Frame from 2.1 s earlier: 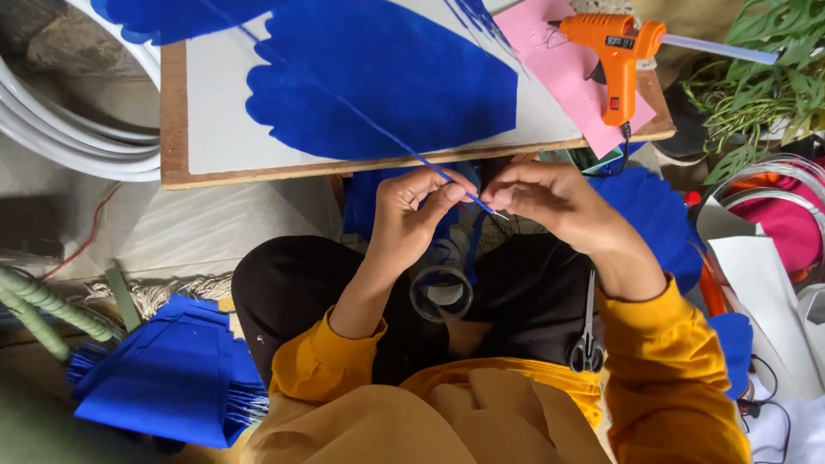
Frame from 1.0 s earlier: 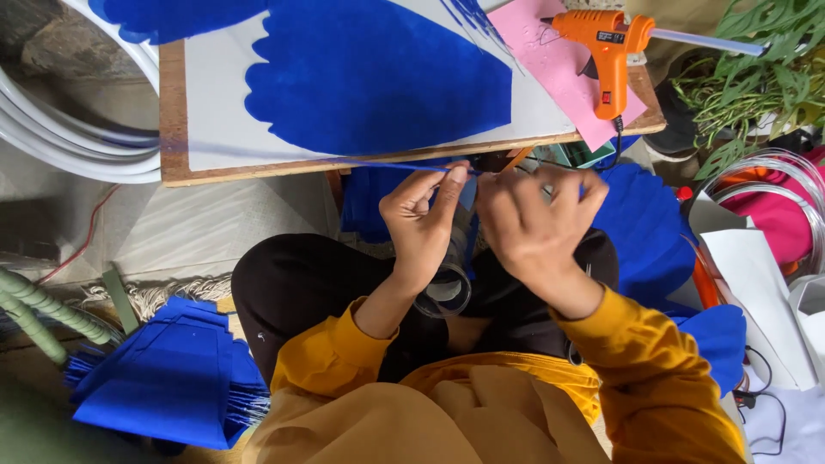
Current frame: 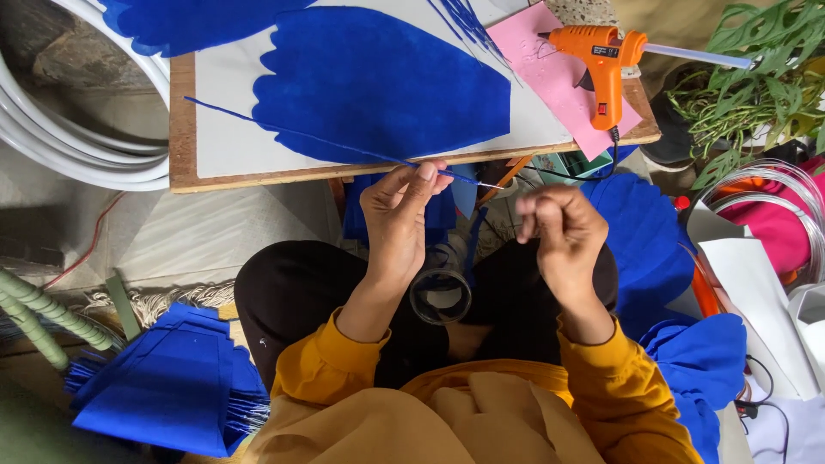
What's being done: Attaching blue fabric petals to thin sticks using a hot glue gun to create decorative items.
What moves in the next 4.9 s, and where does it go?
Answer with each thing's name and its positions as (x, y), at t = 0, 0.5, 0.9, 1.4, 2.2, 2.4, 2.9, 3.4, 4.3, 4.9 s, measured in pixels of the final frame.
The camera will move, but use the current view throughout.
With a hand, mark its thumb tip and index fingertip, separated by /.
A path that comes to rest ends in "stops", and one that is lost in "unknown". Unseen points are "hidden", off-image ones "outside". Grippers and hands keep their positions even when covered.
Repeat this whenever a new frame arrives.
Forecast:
thin blue-wrapped stick: (342, 146) (317, 141) (311, 113) (369, 123) (361, 127) (389, 123) (427, 123) (428, 125) (405, 120) (463, 114)
large blue fabric petal: (379, 85) (379, 85) (379, 85) (379, 85) (379, 85) (379, 85) (379, 85) (379, 85) (379, 85) (410, 141)
left hand: (431, 168)/(441, 177) (424, 167)/(430, 176) (448, 171)/(447, 176) (487, 201)/(489, 213) (470, 190)/(473, 199) (480, 195)/(482, 206) (491, 204)/(491, 217) (465, 188)/(467, 169) (452, 179)/(454, 159) (394, 141)/(364, 115)
right hand: (540, 193)/(522, 209) (537, 188)/(533, 199) (584, 213)/(568, 259) (488, 234)/(509, 212) (509, 234)/(520, 205) (500, 242)/(504, 223) (487, 239)/(505, 212) (485, 248)/(488, 238) (459, 215)/(464, 209) (594, 136)/(601, 130)

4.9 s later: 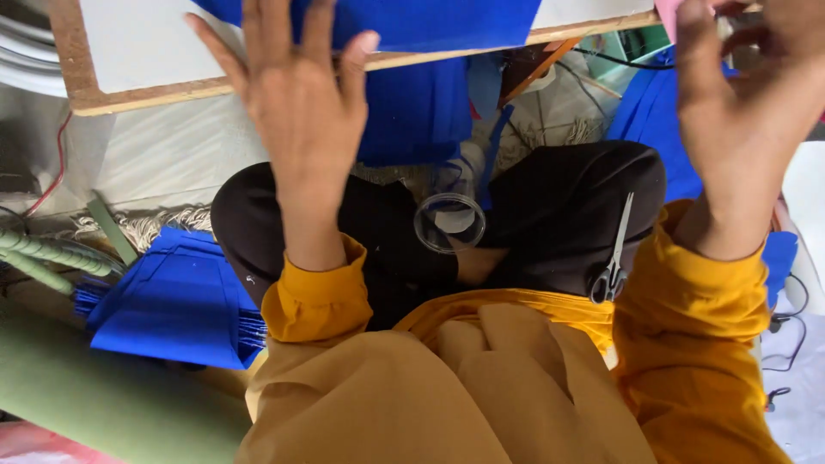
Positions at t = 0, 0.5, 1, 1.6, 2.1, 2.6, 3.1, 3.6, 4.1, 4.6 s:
thin blue-wrapped stick: outside outside outside outside (325, 0) stops
large blue fabric petal: (400, 19) outside outside outside outside stops
left hand: (376, 21)/outside (375, 25)/outside (373, 31)/outside (363, 25)/outside (373, 38)/outside (375, 37)/outside (373, 38)/outside (370, 39)/(330, 1) (385, 33)/outside outside
right hand: (689, 4)/outside (595, 0)/outside (493, 39)/(488, 16) outside outside outside outside outside outside outside

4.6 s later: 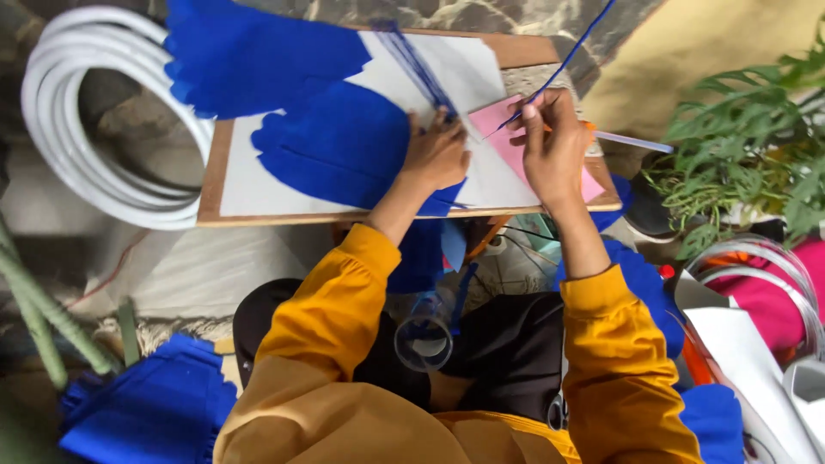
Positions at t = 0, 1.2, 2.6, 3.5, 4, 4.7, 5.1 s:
thin blue-wrapped stick: (567, 58) (504, 136) (351, 108) (468, 131) (430, 140) (451, 137) (457, 148)
left hand: (467, 152)/(460, 132) (486, 266)/(490, 256) (378, 226)/(381, 217) (441, 259)/(448, 252) (416, 251)/(418, 241) (429, 257)/(433, 249) (433, 266)/(435, 257)
right hand: (528, 107)/(533, 109) (506, 174)/(502, 153) (732, 335)/(743, 351) (450, 228)/(460, 226) (544, 238)/(536, 253) (476, 207)/(474, 185) (437, 185)/(441, 146)

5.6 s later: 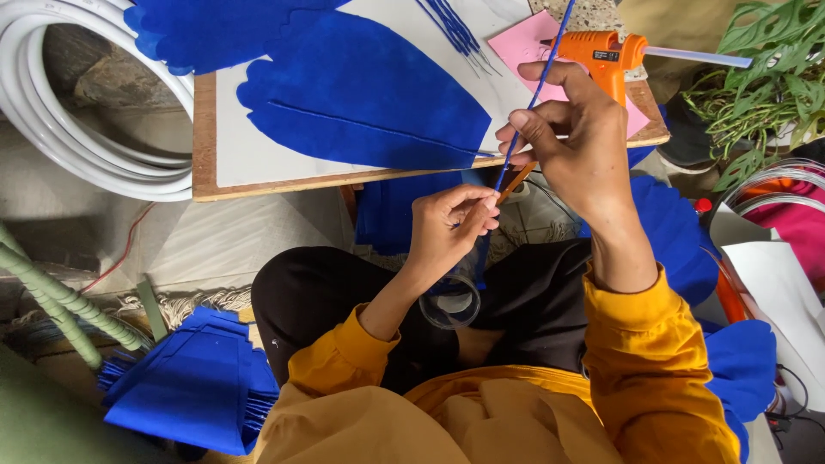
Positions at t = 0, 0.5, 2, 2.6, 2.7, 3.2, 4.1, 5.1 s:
thin blue-wrapped stick: (545, 73) (548, 70) (496, 21) (486, 28) (500, 28) (553, 37) (437, 136) (504, 77)
left hand: (495, 207)/(496, 198) (493, 209)/(495, 199) (474, 180)/(479, 169) (474, 182)/(478, 173) (481, 187)/(484, 178) (514, 208)/(521, 199) (475, 194)/(473, 152) (473, 194)/(479, 166)
right hand: (515, 118)/(525, 74) (520, 110)/(533, 66) (585, 163)/(565, 182) (576, 215)/(564, 217) (558, 213)/(549, 215) (515, 190)/(524, 167) (488, 258)/(483, 245) (494, 195)/(493, 183)

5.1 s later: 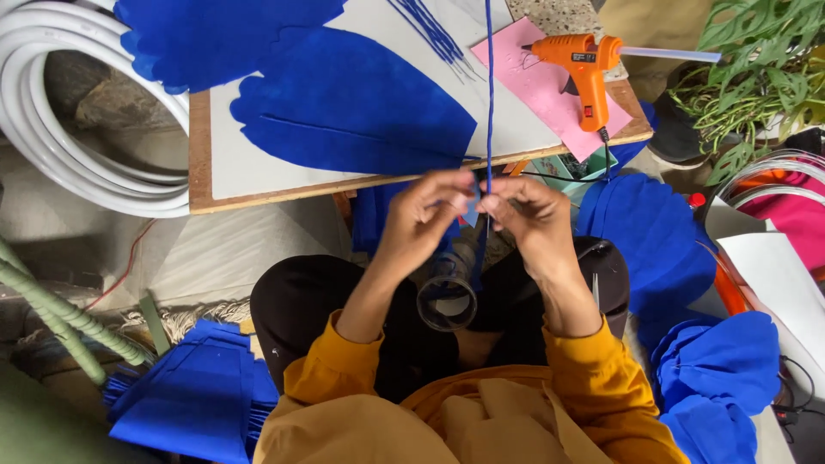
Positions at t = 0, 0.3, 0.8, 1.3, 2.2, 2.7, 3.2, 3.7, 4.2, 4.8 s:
thin blue-wrapped stick: (491, 84) (511, 80) (467, 74) (397, 66) (400, 68) (387, 76) (384, 79) (385, 86) (400, 133) (413, 134)
left hand: (465, 197)/(470, 170) (487, 213)/(484, 191) (467, 199)/(464, 188) (423, 171)/(418, 160) (420, 170)/(414, 159) (417, 169)/(412, 161) (412, 166)/(408, 158) (410, 165)/(407, 158) (409, 163)/(405, 152) (421, 172)/(418, 163)
right hand: (486, 198)/(486, 186) (488, 181)/(490, 172) (516, 211)/(533, 184) (510, 234)/(524, 206) (484, 310)/(472, 284) (455, 348)/(434, 336) (463, 296)/(454, 291) (451, 427)/(439, 425) (472, 442)/(435, 432) (515, 272)/(491, 256)

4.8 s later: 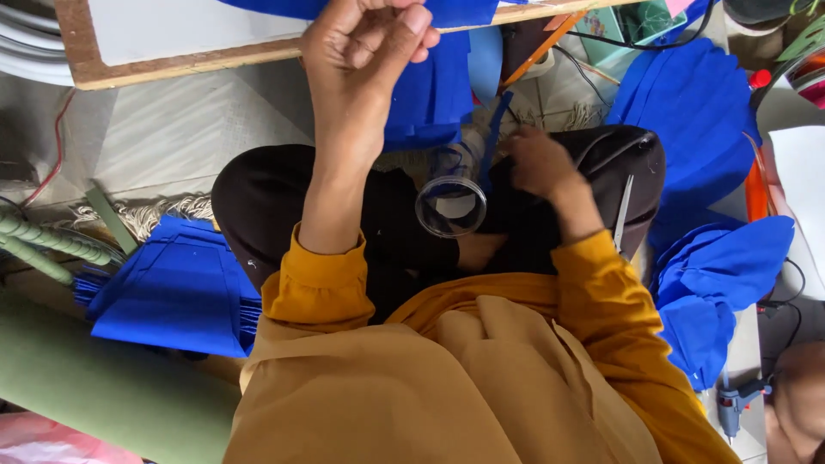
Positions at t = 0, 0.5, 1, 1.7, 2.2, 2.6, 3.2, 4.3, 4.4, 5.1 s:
orange hot glue gun: outside outside outside outside outside (697, 63) (649, 76) (659, 86) (668, 86) (663, 94)
narrow blue fabric strip: (492, 135) (492, 135) (509, 114) (494, 21) hidden hidden hidden hidden hidden (486, 128)
left hand: (422, 21)/(416, 1) (435, 29)/(431, 7) (481, 64)/(482, 42) (492, 74)/(495, 58) (462, 55)/(465, 38) (472, 53)/(470, 27) (477, 59)/(478, 35) (476, 60)/(479, 35) (477, 62)/(482, 37) (471, 57)/(484, 43)
right hand: (525, 172)/(497, 151) (492, 201)/(487, 183) (530, 99)/(527, 104) outside outside (606, 91)/(614, 91) (586, 109)/(606, 96) (587, 117)/(614, 105) (593, 113)/(617, 101) (586, 123)/(616, 106)

